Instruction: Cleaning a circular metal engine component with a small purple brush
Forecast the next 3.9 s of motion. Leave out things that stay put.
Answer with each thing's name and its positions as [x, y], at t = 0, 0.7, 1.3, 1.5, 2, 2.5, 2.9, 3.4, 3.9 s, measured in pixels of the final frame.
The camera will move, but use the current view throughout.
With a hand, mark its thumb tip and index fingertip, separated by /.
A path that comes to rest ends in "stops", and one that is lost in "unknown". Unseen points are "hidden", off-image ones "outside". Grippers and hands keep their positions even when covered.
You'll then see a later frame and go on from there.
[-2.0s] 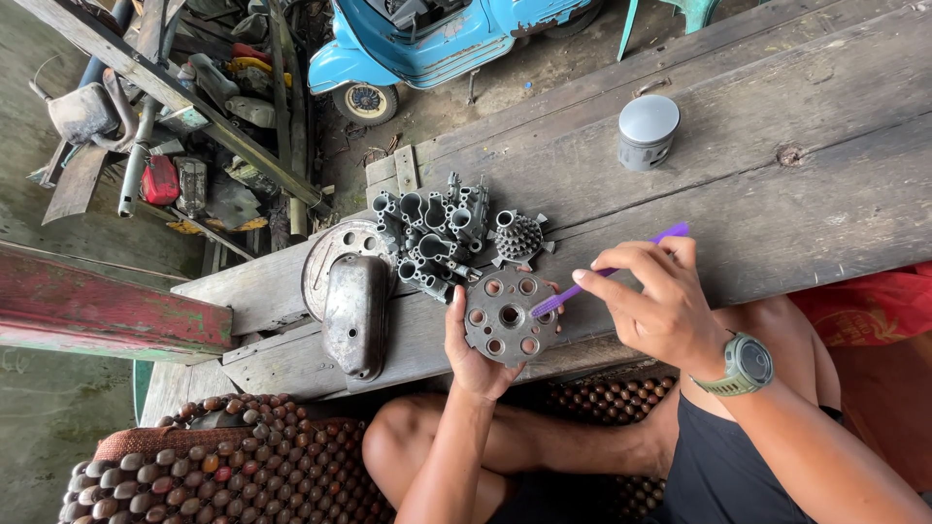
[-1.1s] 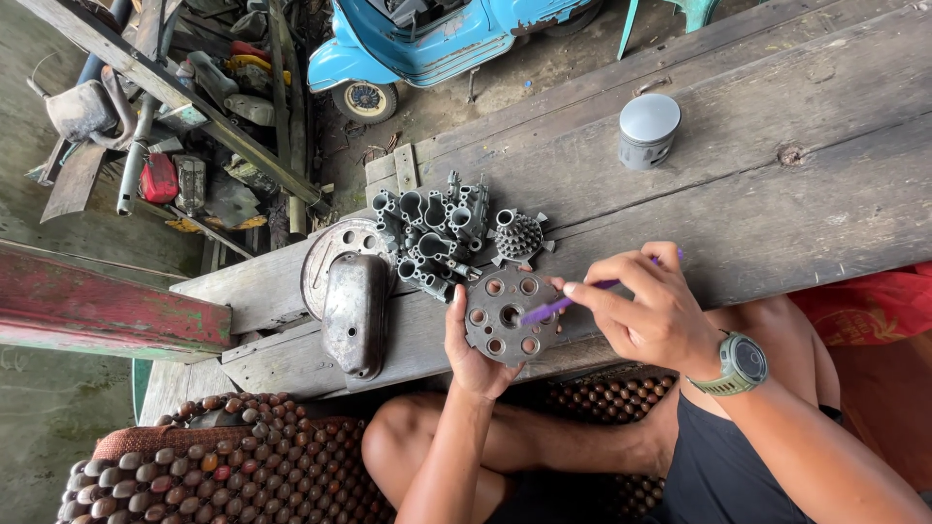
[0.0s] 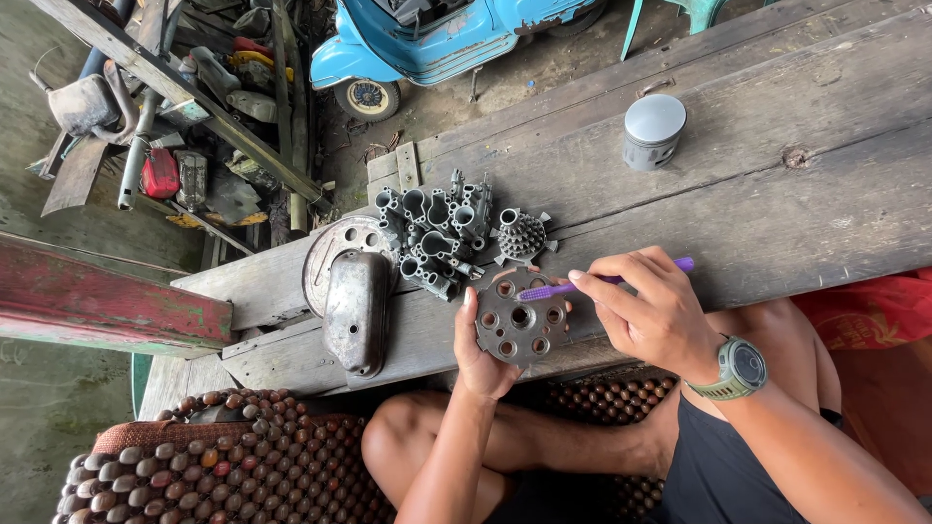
right hand: [599, 283]/[571, 280] [605, 294]/[583, 291] [605, 294]/[584, 288] [603, 297]/[574, 292] [604, 296]/[576, 294] [603, 299]/[582, 296] [604, 288]/[583, 282] [593, 288]/[574, 284] [605, 298]/[585, 295]

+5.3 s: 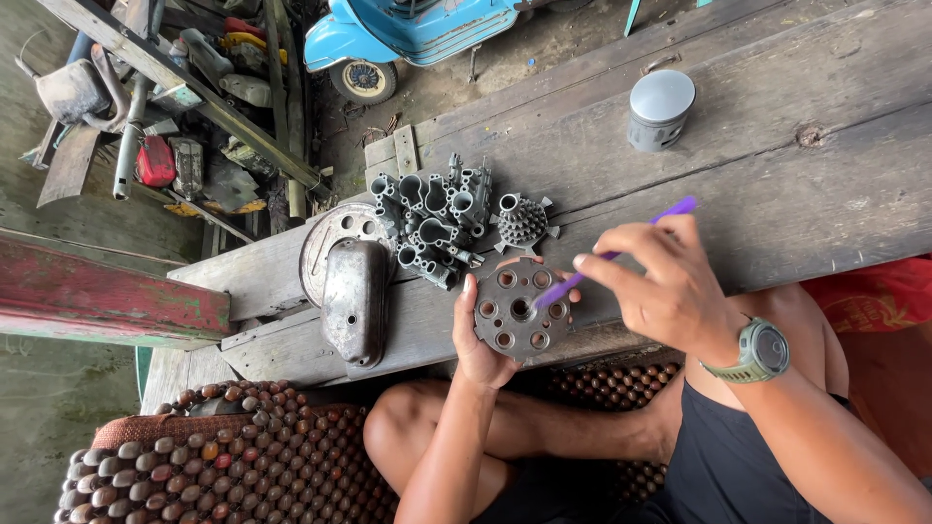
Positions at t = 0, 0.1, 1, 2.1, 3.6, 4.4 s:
round perforated metal clutch plate: [520, 309] [518, 309] [520, 309] [520, 308] [524, 289] [523, 289]
purple toothbrush: [613, 253] [603, 264] [607, 255] [613, 251] [607, 242] [596, 273]
left hand: [464, 279]/[537, 258] [466, 279]/[530, 255] [470, 276]/[530, 253] [466, 277]/[533, 256] [478, 254]/[544, 240] [479, 262]/[535, 245]
right hand: [615, 258]/[574, 269] [613, 267]/[569, 277] [606, 268]/[573, 274] [613, 266]/[580, 267] [602, 252]/[580, 248] [591, 277]/[566, 277]

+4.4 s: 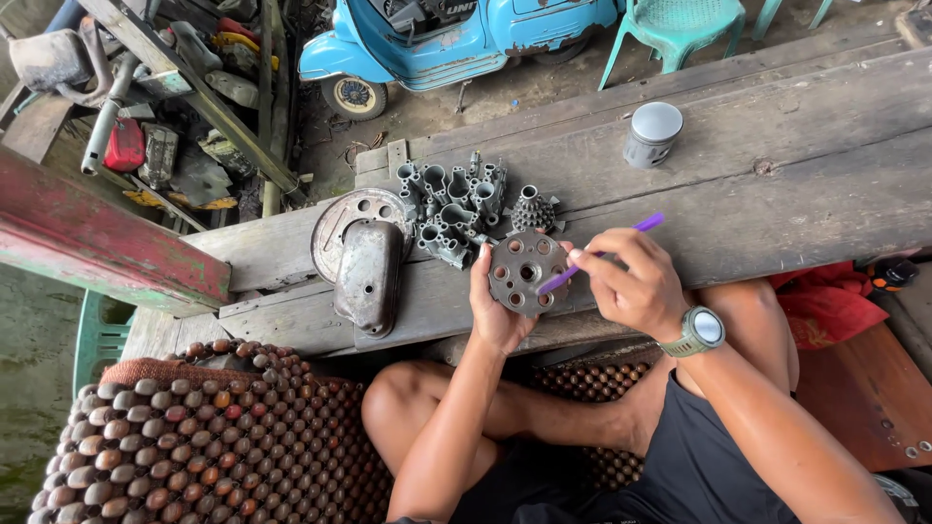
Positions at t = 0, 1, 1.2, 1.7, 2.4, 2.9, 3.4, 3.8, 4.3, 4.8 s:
round perforated metal clutch plate: [527, 272] [509, 287] stops
purple toothbrush: [600, 255] [595, 272] [605, 262] [592, 274] [581, 284] [577, 287] [583, 291] stops
left hand: [482, 245]/[539, 227] [448, 277]/[505, 235] [447, 279]/[503, 233] [446, 287]/[498, 234] [449, 290]/[494, 236] [452, 293]/[498, 237] [451, 292]/[497, 238] [451, 289]/[498, 236] stops
right hand: [595, 259]/[570, 259] [591, 283]/[567, 290] [600, 272]/[583, 281] [585, 282]/[566, 290] [574, 289]/[558, 299] [574, 290]/[557, 299] [582, 294]/[567, 303] [580, 291]/[565, 302] [580, 293]/[566, 303] [584, 293]/[573, 304]

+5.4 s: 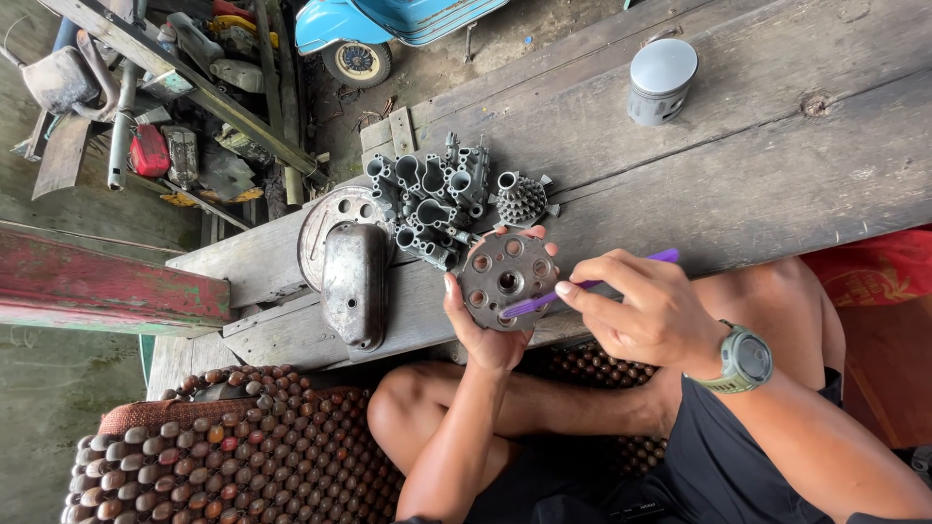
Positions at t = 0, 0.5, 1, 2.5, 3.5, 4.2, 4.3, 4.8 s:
purple toothbrush: [588, 284] [601, 272] [585, 288] [619, 257] [612, 248] [604, 247] [609, 243] [621, 256]
left hand: [442, 277]/[497, 228] [440, 276]/[497, 229] [440, 276]/[499, 229] [443, 277]/[504, 234] [444, 272]/[508, 231] [453, 275]/[519, 237] [457, 276]/[522, 238] [444, 265]/[513, 231]
right hand: [583, 288]/[571, 299] [592, 279]/[581, 291] [580, 292]/[569, 303] [616, 260]/[595, 272] [609, 248]/[590, 253] [601, 249]/[576, 257] [608, 246]/[587, 250] [618, 260]/[601, 267]

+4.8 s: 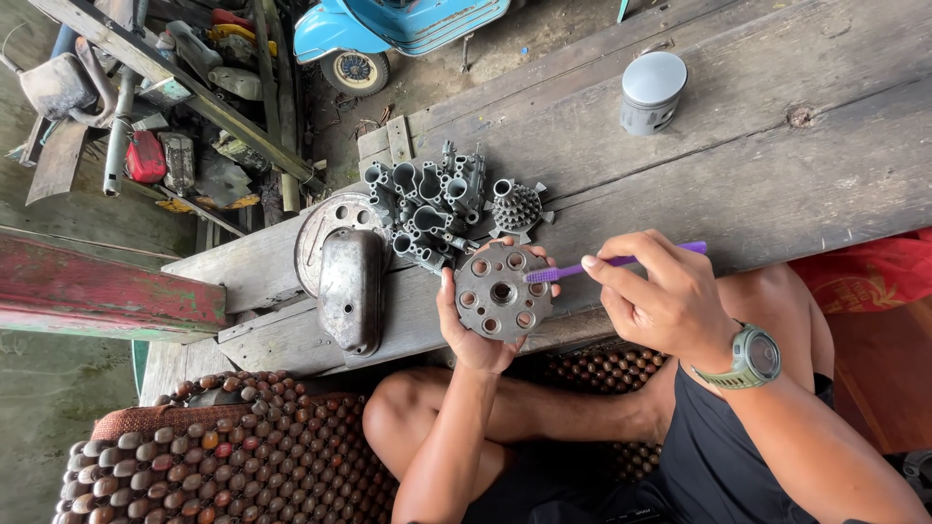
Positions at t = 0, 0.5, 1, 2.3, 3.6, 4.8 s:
round perforated metal clutch plate: [502, 293] [504, 294] [506, 295] [521, 297] stops
purple toothbrush: [615, 262] [608, 264] [621, 247] [587, 266] [577, 268] [602, 246]
left hand: [441, 270]/[509, 237] [439, 271]/[511, 236] [447, 273]/[514, 236] [463, 278]/[525, 239] [467, 276]/[528, 239] [475, 276]/[542, 238]
right hand: [612, 266]/[596, 272] [601, 272]/[582, 282] [612, 259]/[595, 261] [579, 274]/[557, 280] [565, 272]/[547, 276] [597, 253]/[575, 249]

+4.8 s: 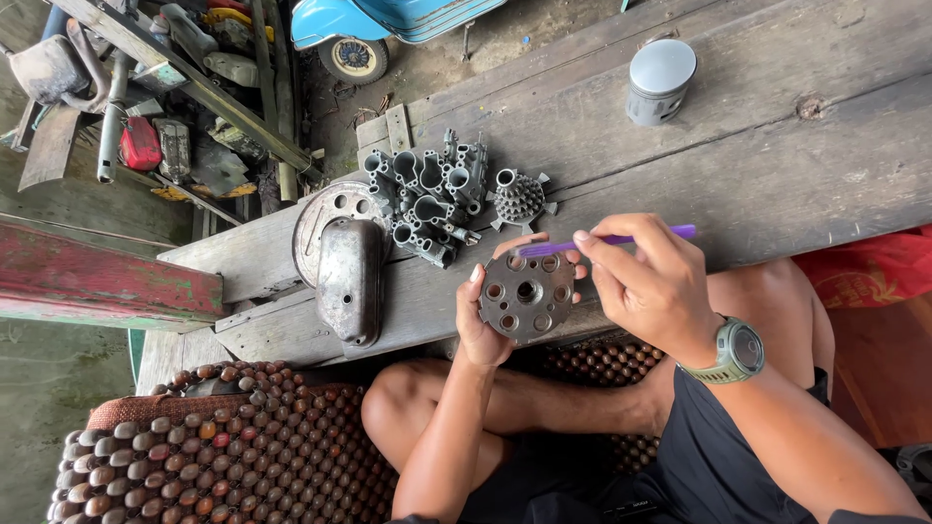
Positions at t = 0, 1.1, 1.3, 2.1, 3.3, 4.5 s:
round perforated metal clutch plate: [526, 293] [511, 281] [511, 281] [505, 277] [503, 279] [498, 281]
purple toothbrush: [607, 240] [613, 246] [595, 262] [614, 256] [591, 284] [612, 273]
left hand: [477, 269]/[546, 231] [458, 258]/[524, 225] [455, 259]/[520, 224] [447, 256]/[506, 225] [444, 261]/[507, 225] [438, 268]/[495, 228]
right hand: [602, 247]/[580, 243] [609, 255]/[581, 263] [586, 270]/[562, 279] [605, 264]/[580, 265] [583, 288]/[559, 292] [597, 282]/[581, 286]

